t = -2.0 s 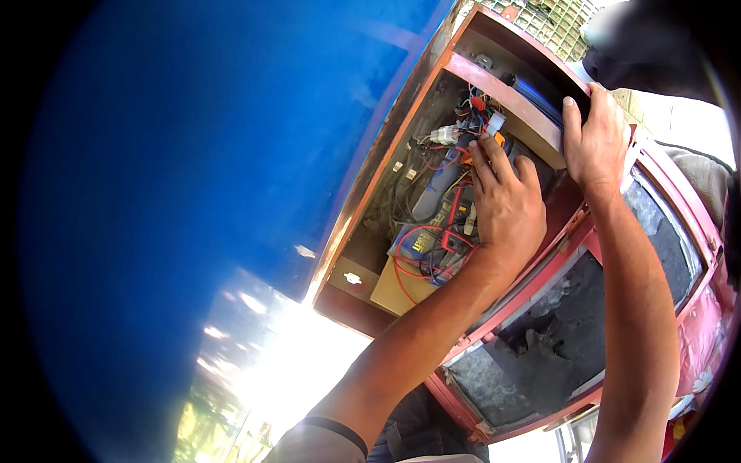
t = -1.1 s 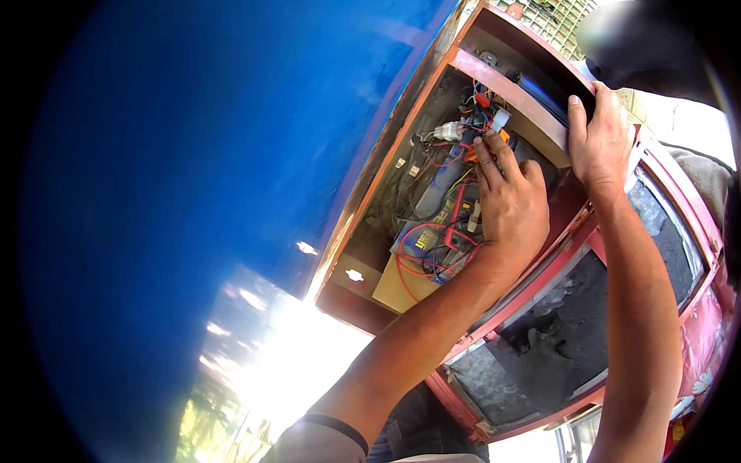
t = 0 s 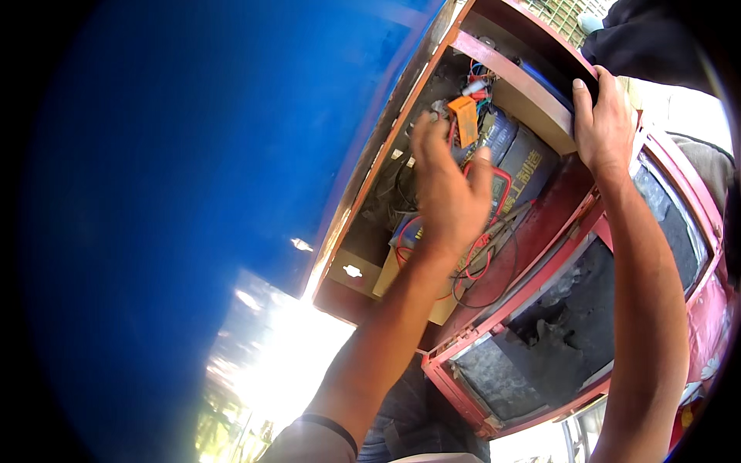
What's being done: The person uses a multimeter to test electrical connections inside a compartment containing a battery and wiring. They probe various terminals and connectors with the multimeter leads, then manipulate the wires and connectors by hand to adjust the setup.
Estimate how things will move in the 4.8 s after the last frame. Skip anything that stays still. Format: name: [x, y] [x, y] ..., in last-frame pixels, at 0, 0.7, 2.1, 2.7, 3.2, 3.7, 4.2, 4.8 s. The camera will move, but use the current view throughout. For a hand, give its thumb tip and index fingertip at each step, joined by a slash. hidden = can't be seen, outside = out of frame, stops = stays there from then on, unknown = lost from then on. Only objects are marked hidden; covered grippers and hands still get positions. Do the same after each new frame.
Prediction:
orange terminal block: [464, 120] [486, 126] [477, 135] stops
left hand: [488, 151]/[447, 117] [517, 202]/[487, 161] [452, 139]/[434, 116] [438, 86]/[445, 91] [446, 91]/[448, 80] [447, 98]/[444, 88] [457, 117]/[458, 104] [465, 103]/[465, 98]
right hand: [580, 79]/[597, 66] [581, 79]/[599, 67] [491, 146]/[491, 125] stops

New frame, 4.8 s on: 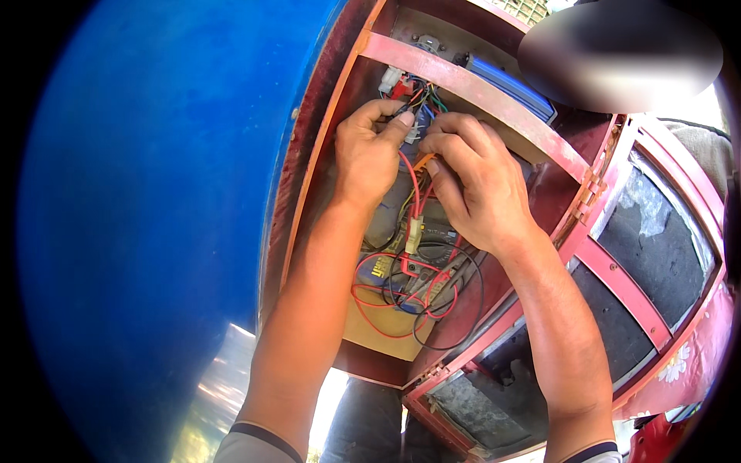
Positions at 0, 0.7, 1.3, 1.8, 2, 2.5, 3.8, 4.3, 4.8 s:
left hand: [411, 117]/[411, 111] [403, 119]/[408, 113] [409, 118]/[405, 102] [408, 114]/[406, 108] [407, 111]/[405, 111] [395, 108]/[393, 112] [404, 124]/[401, 107] [403, 122]/[404, 115] [402, 126]/[405, 116]
right hand: [436, 166]/[432, 148] [426, 123]/[427, 105] [427, 111]/[424, 99] [423, 111]/[424, 100] [424, 111]/[424, 100] [426, 111]/[425, 99] [427, 113]/[426, 101] [427, 118]/[428, 101] [420, 121]/[423, 112]

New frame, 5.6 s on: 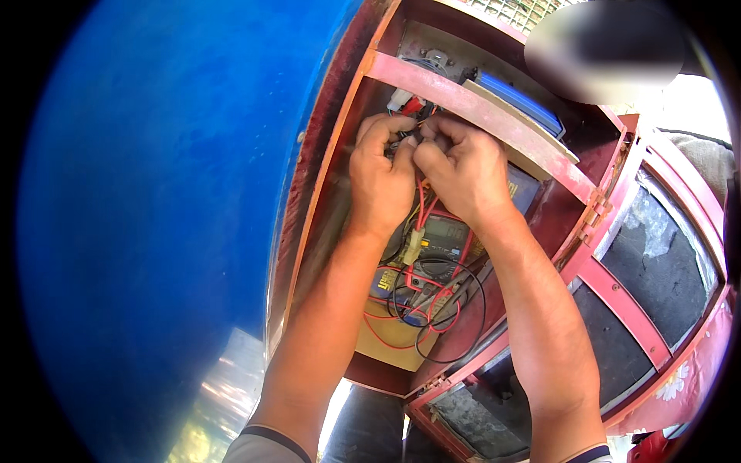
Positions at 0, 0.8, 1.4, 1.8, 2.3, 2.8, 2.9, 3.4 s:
wire bundle with white and red connectors: [412, 123] [412, 126] [408, 134] [406, 137] [406, 137] [418, 129] stops
left hand: [411, 142]/[410, 126] [400, 140]/[394, 137] [393, 158]/[387, 158] [386, 169]/[382, 171] [392, 176]/[387, 155] [404, 149]/[408, 138] [405, 150]/[410, 139] [408, 150]/[409, 146]
right hand: [424, 146]/[429, 146] [434, 133]/[431, 117] [434, 131]/[435, 122] [436, 131]/[435, 121] [433, 132]/[431, 117] [433, 135]/[426, 113] stops

